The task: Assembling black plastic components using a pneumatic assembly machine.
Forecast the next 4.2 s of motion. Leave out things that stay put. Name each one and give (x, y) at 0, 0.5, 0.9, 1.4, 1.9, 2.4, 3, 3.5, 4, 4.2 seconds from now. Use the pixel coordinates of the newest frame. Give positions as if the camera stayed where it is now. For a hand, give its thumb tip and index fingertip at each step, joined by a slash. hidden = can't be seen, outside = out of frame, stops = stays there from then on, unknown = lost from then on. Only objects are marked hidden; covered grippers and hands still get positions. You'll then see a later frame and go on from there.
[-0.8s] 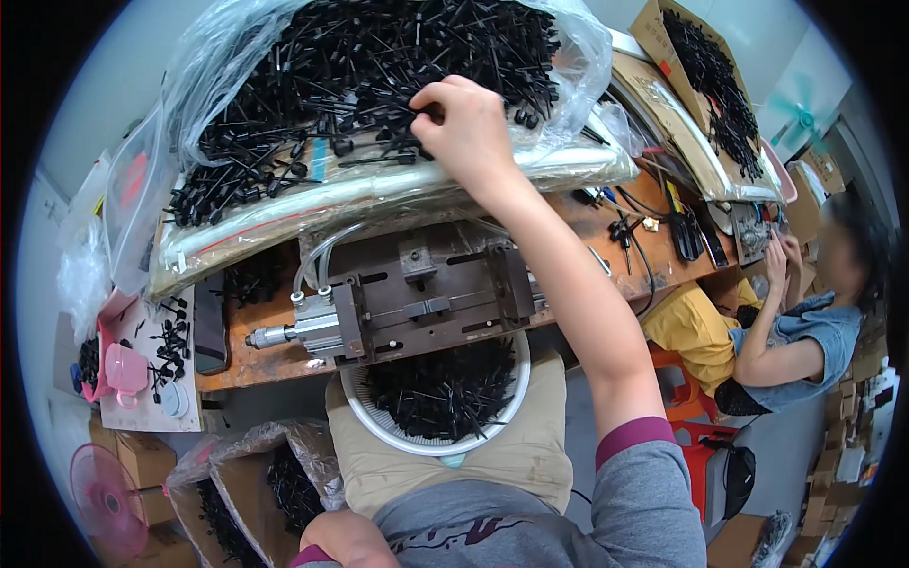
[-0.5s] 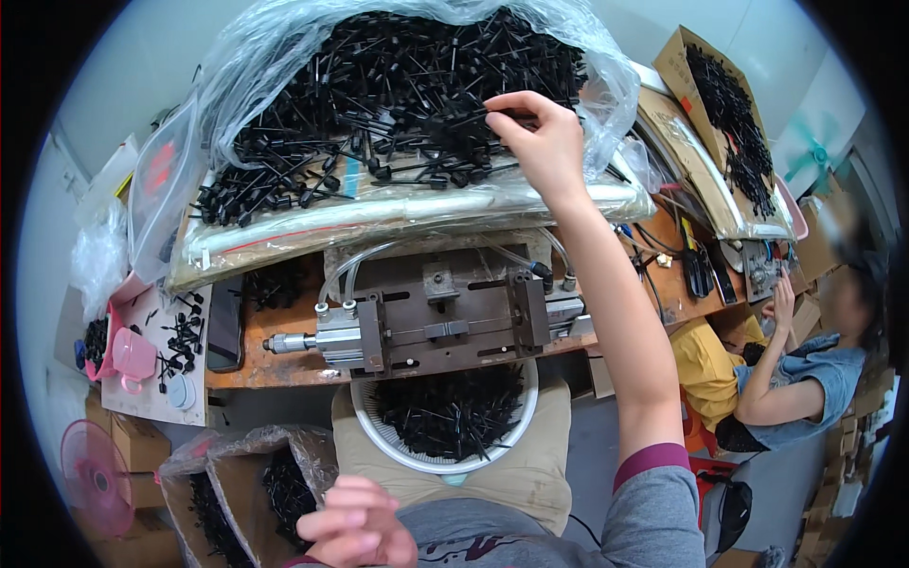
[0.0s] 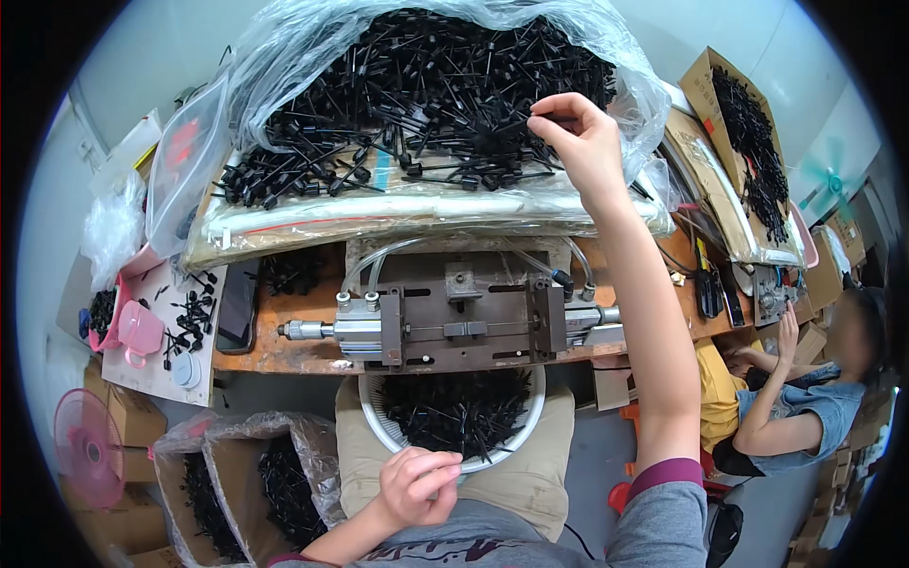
bunch of black plastic stems: (508, 125) (503, 94) (539, 73) (519, 78) (475, 332) (453, 410) (423, 406) (415, 406) stops
black plastic stem with knob: hidden hidden hidden hidden hidden (465, 367) (467, 345) (464, 318) stops
left hand: (452, 472)/(454, 467) (458, 469)/(466, 466) (462, 470)/(472, 463) (441, 363)/(449, 323) (481, 345)/(473, 334) (462, 396)/(485, 411) (439, 394)/(448, 409) (426, 399)/(440, 411) (413, 395)/(430, 411) (419, 396)/(429, 414)
right hand: (532, 123)/(533, 112) (536, 93)/(536, 87) (568, 75)/(568, 70) (553, 74)/(552, 67) (506, 319)/(506, 283) (474, 434)/(477, 412) (478, 394)/(476, 373) (477, 391)/(473, 366) stops

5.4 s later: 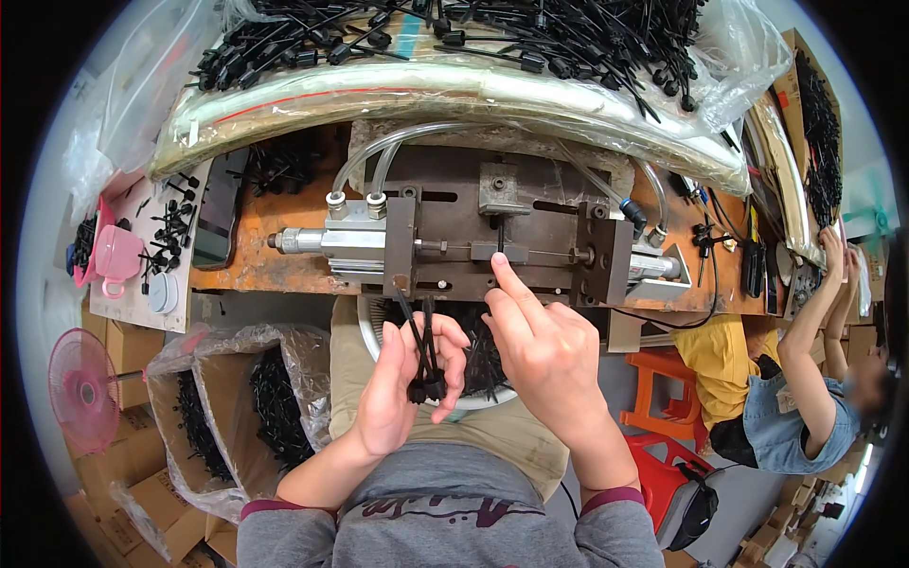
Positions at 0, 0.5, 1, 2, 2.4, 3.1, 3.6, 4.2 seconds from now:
bunch of black plastic stems: (423, 355) (451, 350) (434, 353) (406, 323) (441, 341) (440, 312) (483, 281) (497, 240)
black plastic stem with knob: (500, 239) (499, 282) hidden hidden hidden hidden hidden hidden
black plastic stem with knob: hidden (462, 344) (501, 238) hidden hidden hidden hidden hidden
black plastic stem with knob: hidden hidden hidden (513, 284) (500, 236) (498, 288) hidden hidden
left hand: (374, 316)/(462, 342) (422, 326)/(487, 351) (407, 317)/(471, 344) (420, 336)/(452, 314) (458, 388)/(459, 294) (440, 345)/(445, 263) (478, 344)/(473, 319) (497, 326)/(494, 299)
right hand: (497, 322)/(501, 303) (459, 410)/(453, 376) (497, 329)/(500, 300) (501, 342)/(510, 313) (497, 320)/(499, 300) (496, 368)/(503, 348) (474, 401)/(478, 376) (469, 409)/(471, 385)

